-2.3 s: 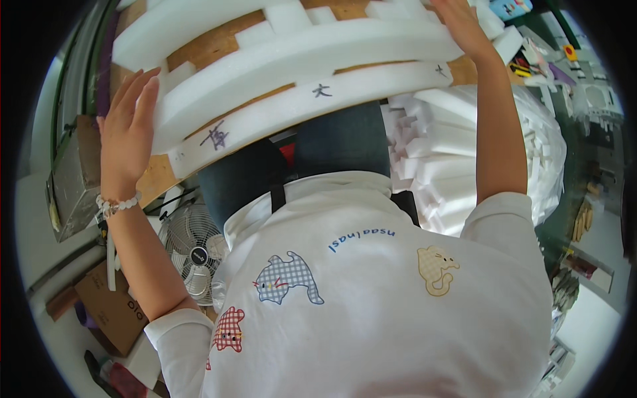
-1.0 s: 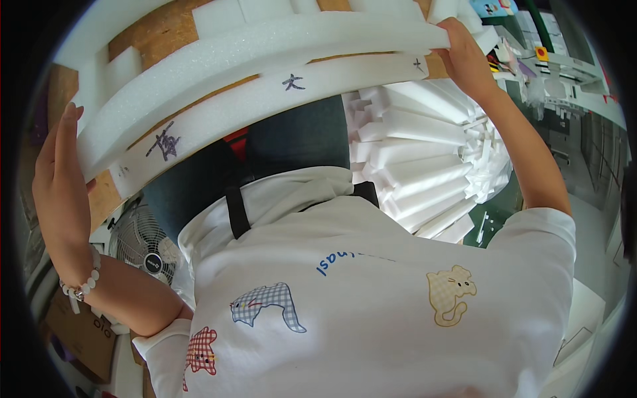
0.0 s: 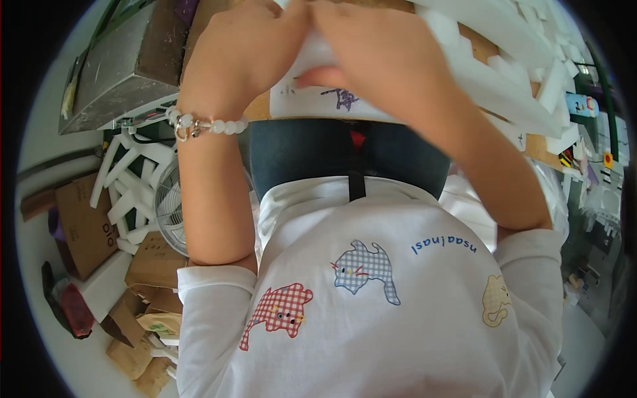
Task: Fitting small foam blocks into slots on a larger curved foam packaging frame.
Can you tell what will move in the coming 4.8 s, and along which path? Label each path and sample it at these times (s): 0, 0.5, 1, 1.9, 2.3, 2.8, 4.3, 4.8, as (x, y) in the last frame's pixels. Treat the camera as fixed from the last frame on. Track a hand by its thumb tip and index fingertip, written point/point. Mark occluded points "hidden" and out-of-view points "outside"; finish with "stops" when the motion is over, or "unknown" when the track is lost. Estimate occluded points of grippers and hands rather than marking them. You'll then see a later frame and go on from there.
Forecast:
large white foam frame: (448, 45) (450, 43) (457, 68) (454, 57) (429, 64) (443, 59) (445, 50) (445, 50)
left hand: (302, 17)/(282, 34) (318, 51)/(310, 45) (268, 115)/(258, 93) (181, 112)/(209, 104) (139, 148)/(175, 147) (167, 117)/(204, 103) (238, 93)/(235, 98) (248, 76)/(241, 81)
right hand: (319, 66)/(319, 26) (359, 83)/(389, 59) (458, 124)/(476, 121) (578, 163)/(553, 148) (581, 194)/(557, 164) (568, 161)/(549, 149) unknown

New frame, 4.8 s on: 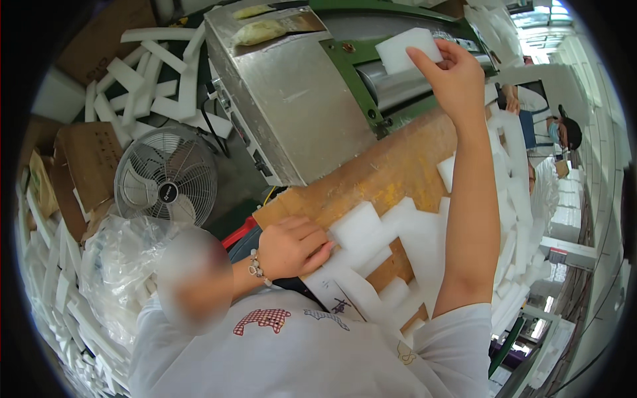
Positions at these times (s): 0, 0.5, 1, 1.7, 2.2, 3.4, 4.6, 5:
small white foam block: (408, 51) (392, 59) (429, 126) (446, 344) (435, 338) (435, 336) (435, 336) hidden
left hand: (327, 241)/(323, 240) (322, 244)/(318, 247) (377, 242)/(407, 214) (444, 344)/(462, 338) (428, 339)/(444, 339) (429, 340)/(444, 339) (416, 352)/(436, 341) (419, 364)/(445, 363)
right hand: (414, 56)/(427, 51) (413, 65)/(394, 35) (444, 134)/(438, 109) (448, 335)/(450, 335) (451, 351)/(454, 352) (442, 334)/(442, 335) (438, 336)/(438, 340) (433, 338)/(436, 338)

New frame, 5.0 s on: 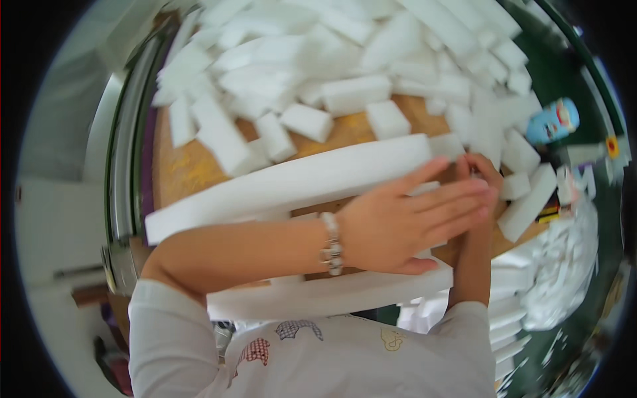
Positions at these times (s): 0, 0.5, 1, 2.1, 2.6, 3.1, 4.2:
small white foam block: (181, 121) (181, 121) (181, 124) (116, 194) (114, 194) hidden (126, 189)
left hand: (433, 263)/(482, 210) (412, 253)/(458, 223) (157, 318)/(151, 320) (98, 346)/(93, 335) (91, 348)/(82, 338) (100, 348)/(96, 347) (175, 322)/(171, 324)
right hand: (458, 170)/(461, 165) (410, 101)/(389, 79) (207, 124)/(178, 111) (98, 192)/(86, 188) (98, 197)/(87, 208) (97, 194)/(86, 188) (117, 184)/(103, 171)

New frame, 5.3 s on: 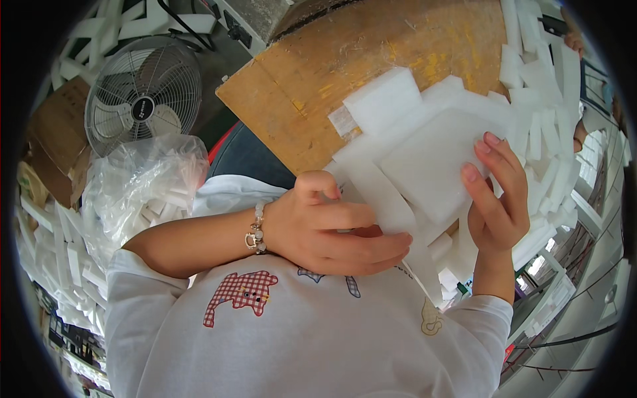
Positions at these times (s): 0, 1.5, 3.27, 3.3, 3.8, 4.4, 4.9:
small white foam block: (438, 164) (421, 172) hidden hidden hidden hidden hidden
left hand: (372, 231)/(392, 244) (371, 257)/(372, 255) (326, 160)/(310, 186) (330, 162)/(313, 189) (298, 155)/(288, 171) (327, 149)/(315, 159) (363, 199)/(351, 223)
right hand: (471, 175)/(462, 166) (429, 169)/(423, 161) (356, 105)/(348, 84) (357, 103)/(348, 83) (327, 83)/(318, 54) (351, 88)/(337, 70) (342, 112)/(337, 100)

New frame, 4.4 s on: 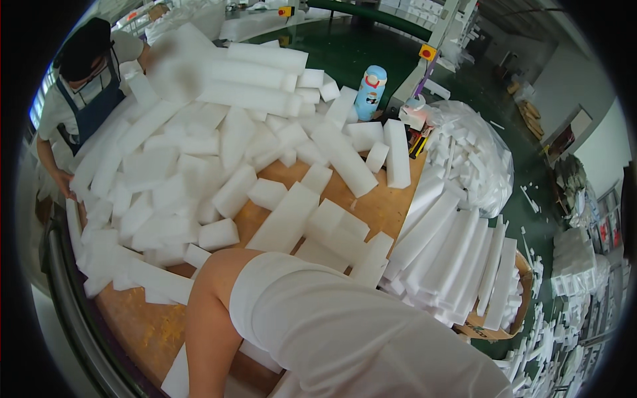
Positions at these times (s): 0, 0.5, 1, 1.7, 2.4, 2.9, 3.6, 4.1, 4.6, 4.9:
right hand: outside outside outside outside outside (212, 393)/outside outside outside (208, 377)/(209, 383) outside

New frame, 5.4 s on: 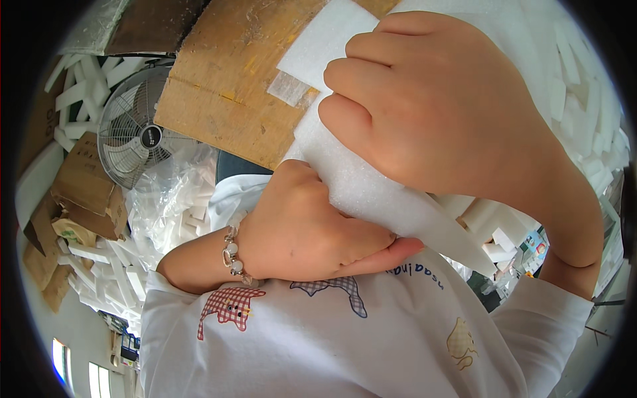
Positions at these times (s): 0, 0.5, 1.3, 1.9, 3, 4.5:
large white foam frame: (478, 211) (478, 211) (478, 211) (478, 211) (478, 211) (462, 168)
small white foam block: (358, 159) (370, 147) (356, 148) (364, 100) (411, 68) (411, 68)
left hand: (399, 238)/(359, 240) (360, 282)/(345, 261) (360, 206)/(348, 90) (378, 163)/(383, 166) (431, 204)/(415, 196) (266, 97)/(302, 100)
right hand: (371, 110)/(387, 120) (439, 143)/(448, 148) (404, 131)/(393, 129) (356, 21)/(380, 40) (513, 169)/(454, 159) (505, 252)/(522, 247)

